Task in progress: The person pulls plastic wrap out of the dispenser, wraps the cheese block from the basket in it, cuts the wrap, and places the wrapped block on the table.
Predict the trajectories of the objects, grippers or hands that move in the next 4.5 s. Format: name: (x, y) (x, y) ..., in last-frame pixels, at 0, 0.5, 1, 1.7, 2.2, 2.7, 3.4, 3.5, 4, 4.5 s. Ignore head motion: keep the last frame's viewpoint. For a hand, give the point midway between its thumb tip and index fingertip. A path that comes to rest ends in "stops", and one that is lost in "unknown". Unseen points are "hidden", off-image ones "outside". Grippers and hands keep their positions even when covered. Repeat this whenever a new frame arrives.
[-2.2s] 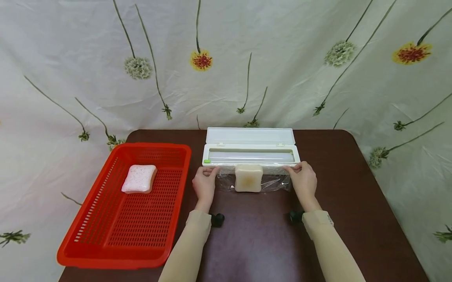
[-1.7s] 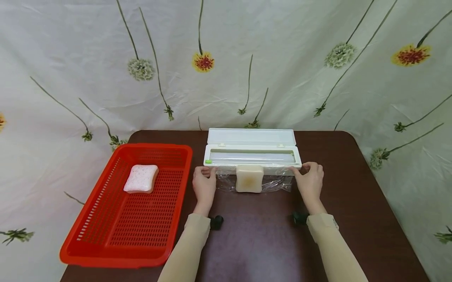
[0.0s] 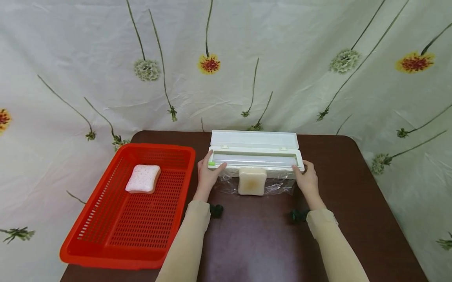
green slide cutter: (211, 164) (211, 164) (211, 164) (211, 164) (213, 163) (216, 163) (256, 164) (257, 165) (280, 165) (288, 165)
right hand: (290, 164) (271, 147) (206, 161) (203, 164) (205, 164) (209, 166) (246, 166) (249, 166) (271, 166) unknown

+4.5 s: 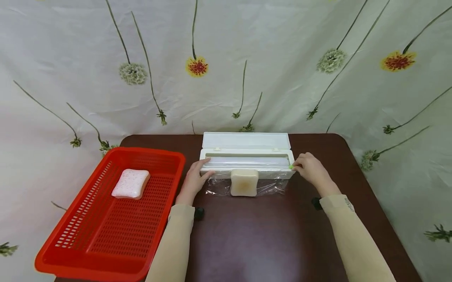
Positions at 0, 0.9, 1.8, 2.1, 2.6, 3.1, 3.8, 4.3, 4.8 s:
toast-shaped cheese block: (244, 183) (244, 183) (244, 183) (244, 183) (244, 183) (244, 183) (245, 184) (248, 195) (248, 207)
clear plastic wrap sheet: (247, 184) (247, 184) (249, 185) (249, 185) (248, 187) (248, 186) (248, 186) (250, 197) (250, 209)
green slide cutter: (279, 165) (293, 165) stops
left hand: (203, 165) (199, 168) (205, 179) (206, 180) (207, 185) (209, 184) (208, 184) (209, 191) (213, 203)

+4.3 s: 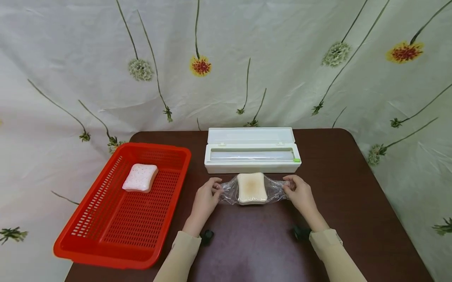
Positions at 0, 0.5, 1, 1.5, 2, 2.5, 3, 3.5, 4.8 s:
toast-shaped cheese block: (252, 189) (252, 201) stops
clear plastic wrap sheet: (253, 190) (253, 201) stops
left hand: (214, 185) (218, 197) (224, 192) (229, 190) (232, 192) (234, 192) (233, 191) (238, 191) (252, 204)
right hand: (275, 183) (273, 191) (267, 189) (259, 189) (251, 189) (245, 199) (239, 207) (250, 202) (264, 196)

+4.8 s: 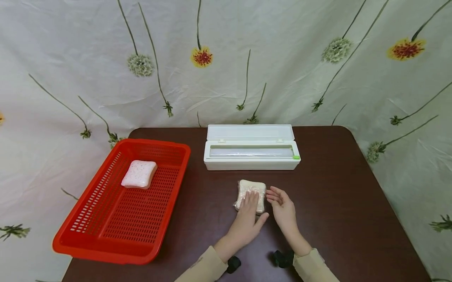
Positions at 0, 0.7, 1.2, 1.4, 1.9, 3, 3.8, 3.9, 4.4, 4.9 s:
toast-shaped cheese block: (251, 197) (250, 197) (251, 196) (253, 195) (255, 195) (257, 197) (291, 193) (299, 190) (319, 181) (318, 179)
clear plastic wrap sheet: (251, 197) (250, 197) (252, 196) (253, 195) (255, 195) (257, 197) (291, 193) (299, 190) (319, 181) (318, 179)
left hand: (251, 201) (229, 196) (233, 197) (235, 196) (239, 189) (239, 196) (240, 192) (239, 192) (240, 197) (240, 200)
right hand: (263, 193) (254, 200) (250, 203) (251, 200) (256, 185) (255, 194) (289, 191) (297, 189) (316, 179) (316, 177)

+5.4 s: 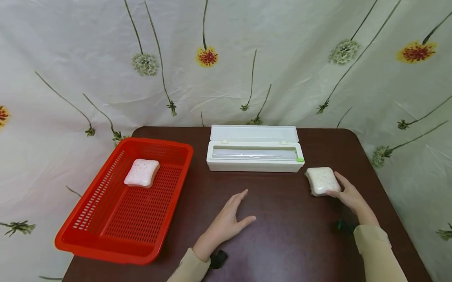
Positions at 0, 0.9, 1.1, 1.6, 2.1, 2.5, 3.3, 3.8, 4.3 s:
left hand: (242, 203) (241, 203) (240, 202) (238, 197) (235, 187) (222, 169) (213, 154) stops
right hand: (322, 181) (297, 187) (280, 191) (262, 194) (261, 186) (274, 169) (282, 157) stops

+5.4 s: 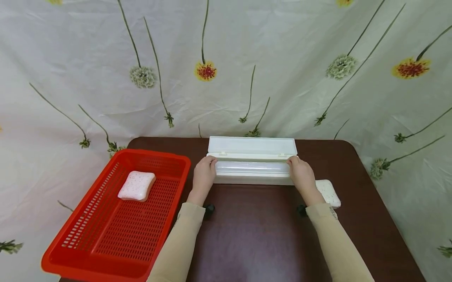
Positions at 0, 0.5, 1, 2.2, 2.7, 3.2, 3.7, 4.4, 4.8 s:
clear plastic wrap sheet: (252, 162) (252, 159) (254, 154) (257, 134) (260, 137) (259, 160) (260, 187) (256, 216) (254, 223)
left hand: (208, 160) (209, 155) (206, 147) (194, 108) (191, 111) (188, 141) (186, 188) (195, 247) (205, 261)
right hand: (279, 162) (279, 159) (286, 150) (315, 113) (320, 116) (326, 150) (321, 201) (298, 249) (292, 262)

